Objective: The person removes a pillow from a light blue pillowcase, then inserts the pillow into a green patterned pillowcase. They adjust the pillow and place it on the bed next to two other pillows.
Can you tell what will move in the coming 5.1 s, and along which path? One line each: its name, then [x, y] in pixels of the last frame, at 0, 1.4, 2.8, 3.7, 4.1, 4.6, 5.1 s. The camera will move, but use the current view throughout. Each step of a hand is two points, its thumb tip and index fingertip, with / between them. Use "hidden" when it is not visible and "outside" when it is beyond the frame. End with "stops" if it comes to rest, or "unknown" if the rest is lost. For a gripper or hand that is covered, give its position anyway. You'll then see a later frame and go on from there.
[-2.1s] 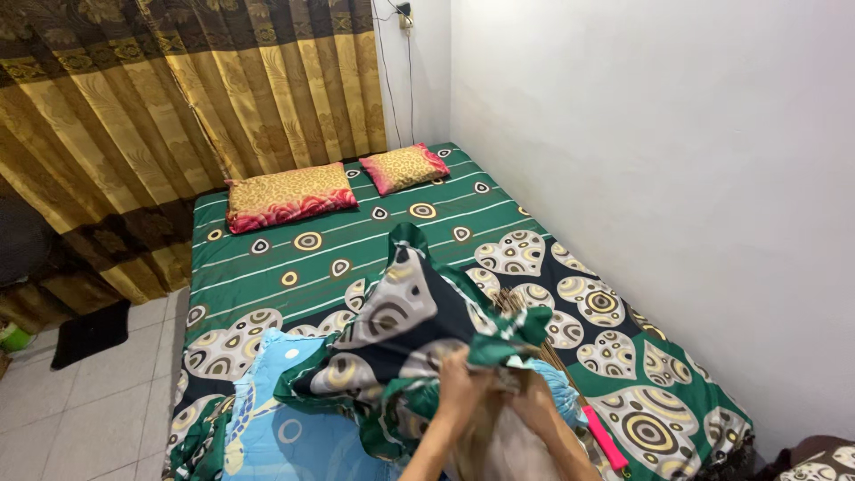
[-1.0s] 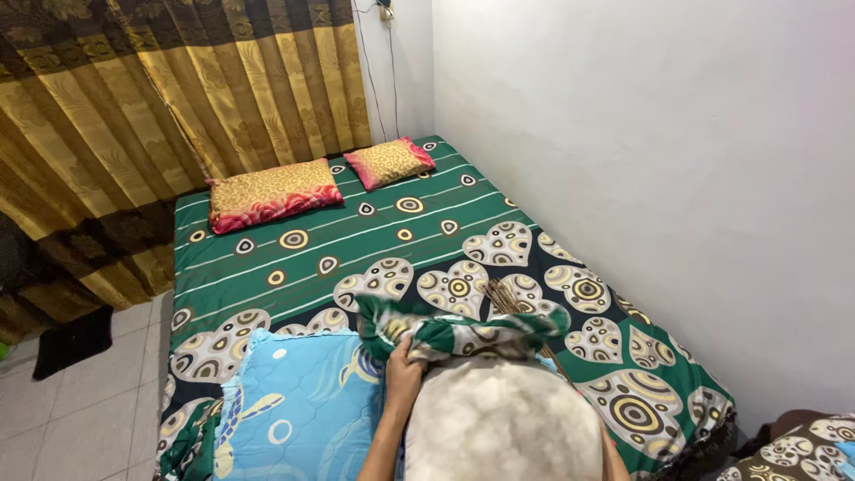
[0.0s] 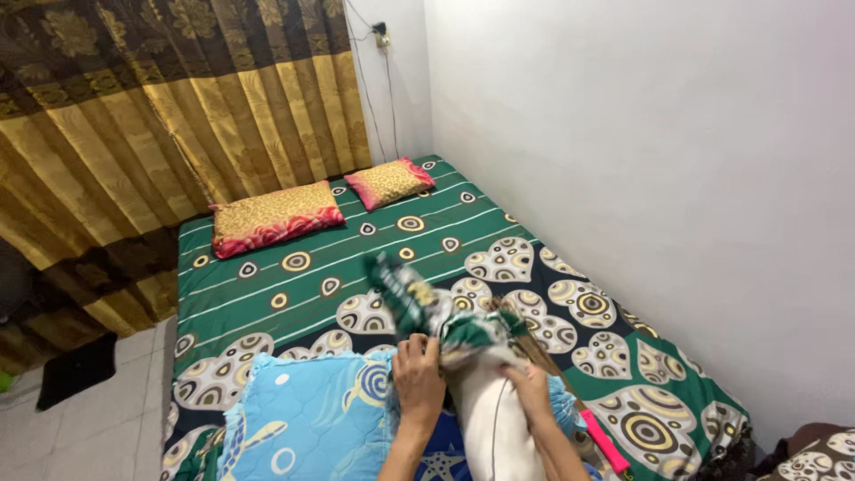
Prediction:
white pillow: [494, 421] outside [461, 439] [441, 441] [445, 456] [471, 462] [468, 418]
green patterned pillowcase: [448, 318] [347, 388] [454, 364] [465, 361] [464, 380] [473, 382] [520, 283]
left hand: [432, 365]/[437, 345] [344, 453]/[312, 433] [415, 426]/[415, 418] [476, 391]/[463, 364] [383, 413]/[378, 402] [402, 400]/[408, 386] [487, 289]/[500, 279]
right hand: [501, 369]/[493, 363] [442, 440]/[439, 445] [468, 392]/[457, 376] [503, 410]/[504, 407] [502, 450]/[508, 432] [445, 472]/[433, 451] [503, 406]/[508, 398]

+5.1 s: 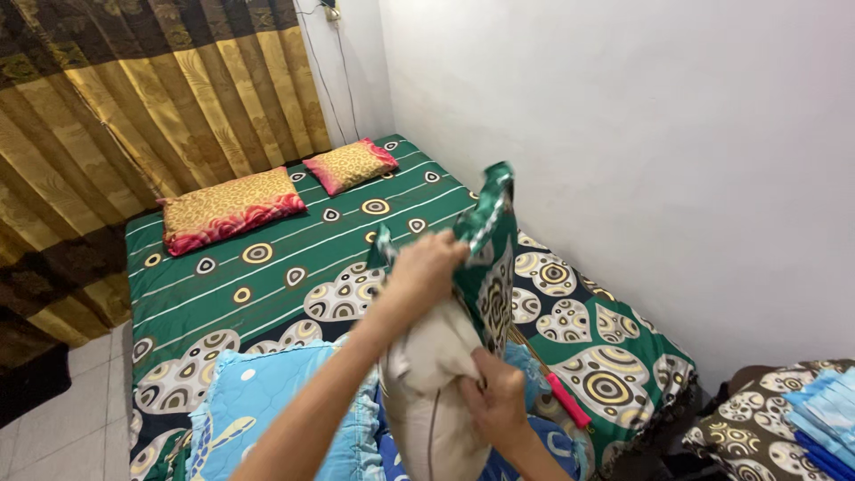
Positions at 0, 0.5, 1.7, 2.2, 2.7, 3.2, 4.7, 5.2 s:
white pillow: [434, 394] [451, 390] [505, 380] [467, 397] [518, 378] [501, 316] hidden hidden
green patterned pillowcase: [478, 261] [384, 387] [463, 315] [507, 310] [485, 285] [482, 259] [433, 316] [447, 322]
left hand: [446, 268]/[458, 258] [404, 310]/[415, 293] [422, 312]/[436, 276] [467, 293]/[467, 292] [519, 367]/[514, 312] [497, 273]/[490, 252] [450, 346]/[449, 334] [367, 331]/[347, 323]
right hand: [467, 380]/[471, 372] [494, 333]/[490, 329] [593, 280]/[586, 290] [525, 353]/[521, 338] [563, 285]/[565, 293] [457, 394]/[490, 329] [493, 281]/[505, 247] [536, 291]/[537, 273]

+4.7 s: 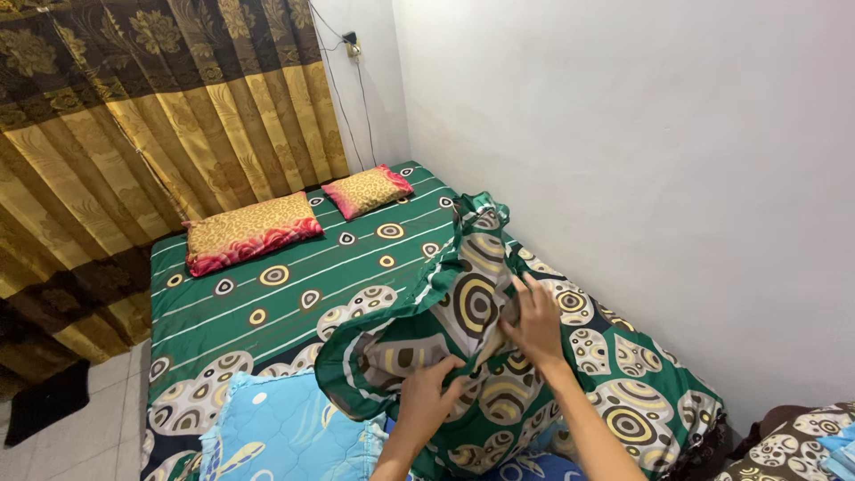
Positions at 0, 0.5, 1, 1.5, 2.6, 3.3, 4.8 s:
green patterned pillowcase: [448, 347] [461, 353] [503, 365] [495, 277] [436, 420] [448, 368] [387, 453]
left hand: [464, 379]/[464, 367] [380, 360]/[361, 351] [418, 373]/[418, 353] [341, 259]/[343, 246] [396, 418]/[380, 389] [328, 385]/[322, 368] [362, 379]/[342, 350]
right hand: [508, 313]/[520, 279] [551, 324]/[552, 306] [599, 329]/[604, 311] [551, 308]/[561, 263] [471, 419]/[475, 396] [563, 345]/[571, 331] [453, 345]/[471, 319]

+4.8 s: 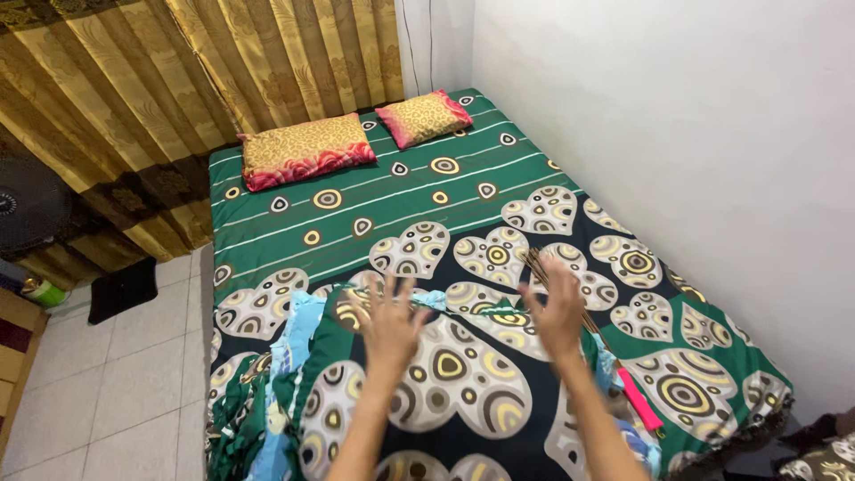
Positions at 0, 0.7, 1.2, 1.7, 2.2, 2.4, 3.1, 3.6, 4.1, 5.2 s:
green patterned pillowcase: [448, 387] [446, 384] [456, 333] [437, 361] [438, 361] [438, 362] [436, 367] [435, 367] [462, 328] [408, 406]
left hand: [426, 314]/[407, 283] [350, 344]/[345, 354] [281, 339]/[279, 329] [387, 363]/[375, 337] [397, 351]/[392, 353] [418, 347]/[415, 351] [402, 368]/[396, 335] [322, 408]/[316, 397] [219, 313]/[228, 311] [366, 360]/[350, 337]
right hand: [523, 292]/[545, 268] [539, 353]/[553, 360] [656, 310]/[633, 311] [462, 369]/[461, 349] [405, 385]/[408, 345] [415, 394]/[420, 358] [455, 387]/[457, 350] [544, 464]/[565, 395] [700, 302]/[697, 292] [462, 375]/[472, 359]

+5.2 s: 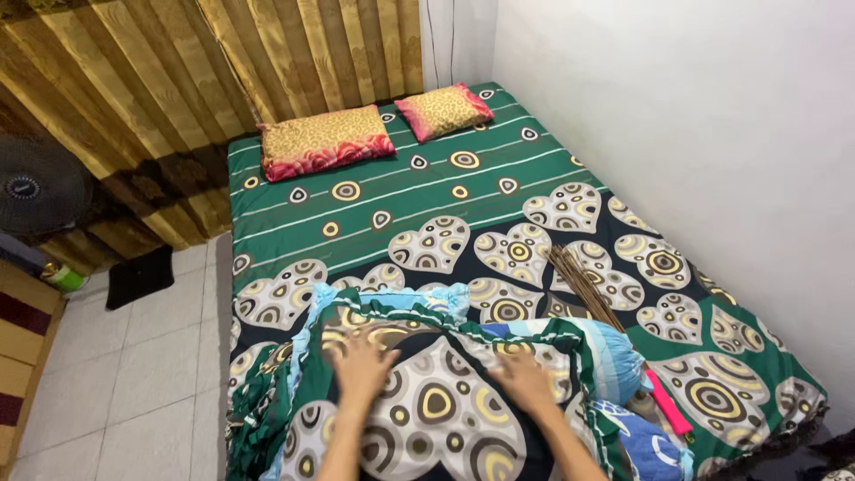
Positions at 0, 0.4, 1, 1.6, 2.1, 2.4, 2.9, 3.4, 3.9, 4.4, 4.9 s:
green patterned pillowcase: [438, 401] [448, 399] [430, 363] [428, 368] [469, 335] [523, 322] [556, 283] [452, 305] [418, 399] [424, 389] [414, 366]
left hand: [397, 354]/[380, 330] [358, 370]/[325, 347] [394, 334]/[365, 299] [333, 371]/[295, 376] [445, 350]/[418, 306] [454, 306]/[431, 261] [438, 311]/[438, 294] [392, 185]/[329, 159] [412, 386]/[377, 362] [385, 437]/[323, 458] [303, 405]/[273, 411]
right hand: [492, 371]/[501, 355] [549, 366]/[563, 366] [551, 289]/[575, 269] [551, 355]/[569, 364] [571, 279]/[578, 253] [600, 223]/[597, 209] [641, 186]/[666, 165] [571, 187]/[592, 195] [458, 334]/[473, 293] [477, 370]/[476, 339] [489, 349]/[482, 332]

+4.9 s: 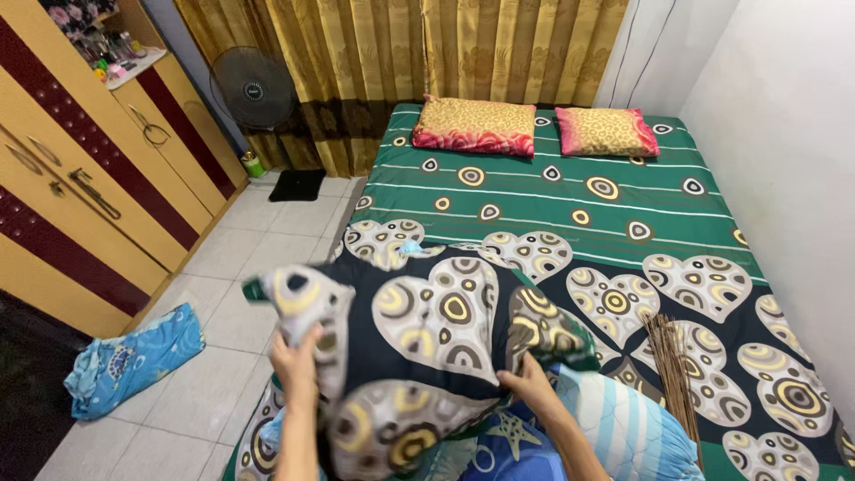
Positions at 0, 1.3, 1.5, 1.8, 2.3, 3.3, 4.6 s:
green patterned pillowcase: [421, 350] [415, 360] [420, 365] [420, 373] [401, 369] [301, 295] [206, 214]
left hand: [318, 330]/[298, 323] [288, 337]/[262, 334] [311, 361]/[298, 368] [330, 359]/[331, 372] [281, 324]/[286, 333] [174, 226]/[196, 229] [124, 163]/[143, 171]
right hand: [499, 375]/[503, 356] [558, 279]/[563, 265] [456, 320]/[470, 312] [508, 342]/[521, 348] [520, 331]/[534, 340] [449, 274]/[468, 276] [296, 202]/[313, 210]

